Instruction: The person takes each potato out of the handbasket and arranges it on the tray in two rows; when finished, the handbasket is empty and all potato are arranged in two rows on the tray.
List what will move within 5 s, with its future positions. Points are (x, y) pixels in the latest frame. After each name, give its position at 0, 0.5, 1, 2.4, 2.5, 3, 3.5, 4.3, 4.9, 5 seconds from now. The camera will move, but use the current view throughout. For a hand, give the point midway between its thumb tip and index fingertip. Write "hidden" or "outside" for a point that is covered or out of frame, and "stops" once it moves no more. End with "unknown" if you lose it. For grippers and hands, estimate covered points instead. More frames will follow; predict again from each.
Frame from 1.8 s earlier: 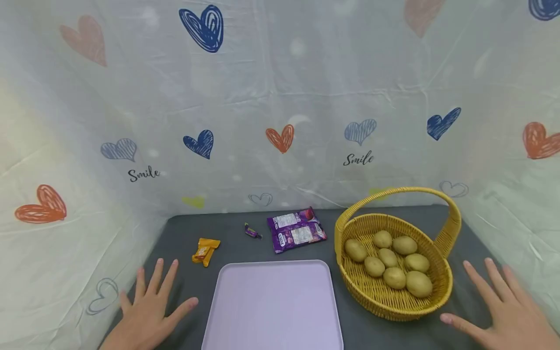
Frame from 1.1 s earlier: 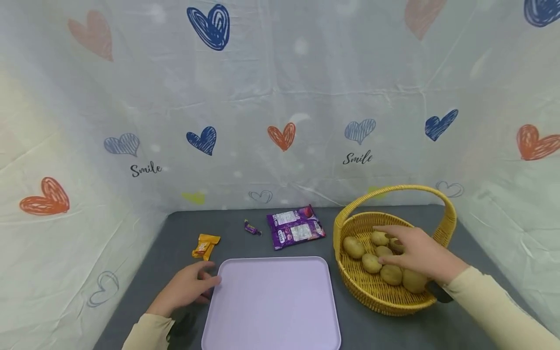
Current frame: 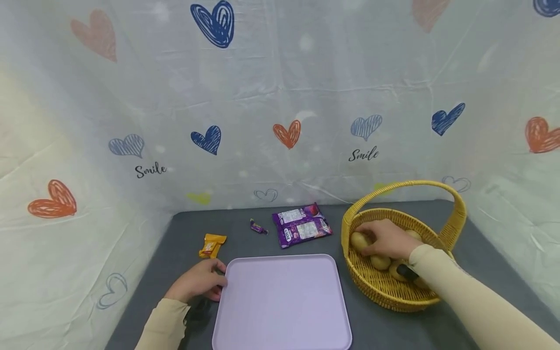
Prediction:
yellow-brown potato: (361, 242) (368, 251) (327, 269) (246, 276) stops
right hand: (355, 243) (362, 253) (321, 270) (240, 278) (240, 278) (241, 277) (276, 279) (409, 271) (416, 275) (417, 277)

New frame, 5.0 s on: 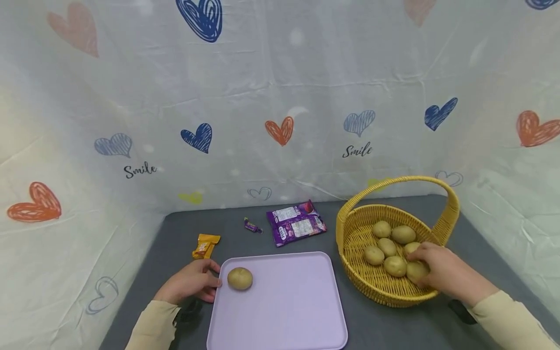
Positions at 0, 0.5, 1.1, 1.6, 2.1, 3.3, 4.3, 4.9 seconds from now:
yellow-brown potato: (418, 272) (418, 271) (368, 268) (325, 266) (274, 271) (270, 275) stops
right hand: (411, 272) (409, 270) (361, 267) (318, 266) (268, 272) (263, 276) stops

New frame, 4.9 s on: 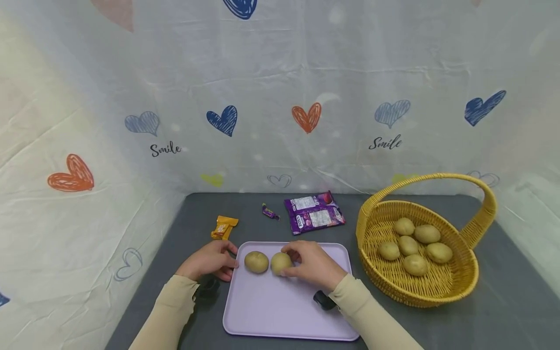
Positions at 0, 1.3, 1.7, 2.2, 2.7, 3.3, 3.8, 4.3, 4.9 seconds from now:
yellow-brown potato: (427, 233) (427, 233) (427, 233) (425, 233) (424, 234) (423, 235) (403, 240) (348, 255) (308, 257)
right hand: (279, 264) (339, 267) (412, 234) (416, 232) (417, 234) (418, 236) (402, 239) (347, 258) (306, 257)

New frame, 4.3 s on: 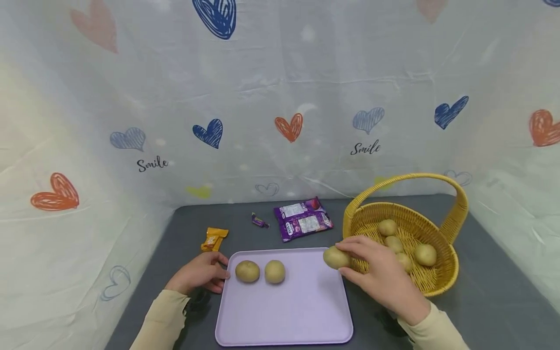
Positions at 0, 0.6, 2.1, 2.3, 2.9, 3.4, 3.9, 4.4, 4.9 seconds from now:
yellow-brown potato: (337, 258) (299, 262) (300, 271) stops
right hand: (335, 260) (297, 262) (295, 268) (295, 269) (308, 269) (404, 256) (419, 254) (415, 253) (413, 252)

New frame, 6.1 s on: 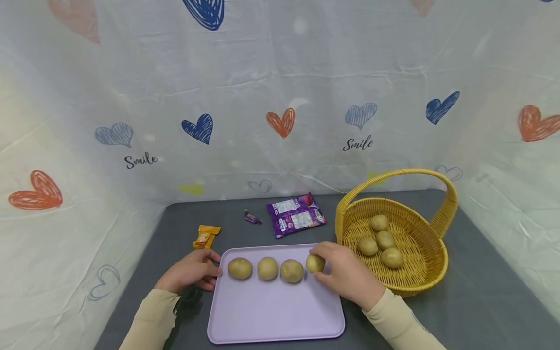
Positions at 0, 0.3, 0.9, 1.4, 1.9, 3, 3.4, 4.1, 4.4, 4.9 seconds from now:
yellow-brown potato: (379, 223) (379, 223) (379, 223) (379, 223) (379, 223) (379, 223) (380, 223) (379, 223) (378, 223) (368, 234)
right hand: (311, 264) (310, 267) (310, 267) (309, 267) (314, 269) (380, 229) (379, 217) (375, 221) (373, 219) (365, 234)

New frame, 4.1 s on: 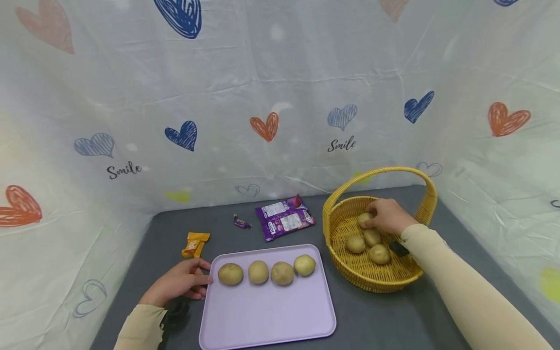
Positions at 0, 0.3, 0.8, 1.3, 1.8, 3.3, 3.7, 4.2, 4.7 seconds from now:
yellow-brown potato: (366, 221) (365, 220) (355, 232) (304, 275) (238, 301) (224, 307) stops
right hand: (362, 219) (360, 217) (351, 232) (301, 278) (234, 304) (286, 288) (365, 256) (377, 254) (376, 253)

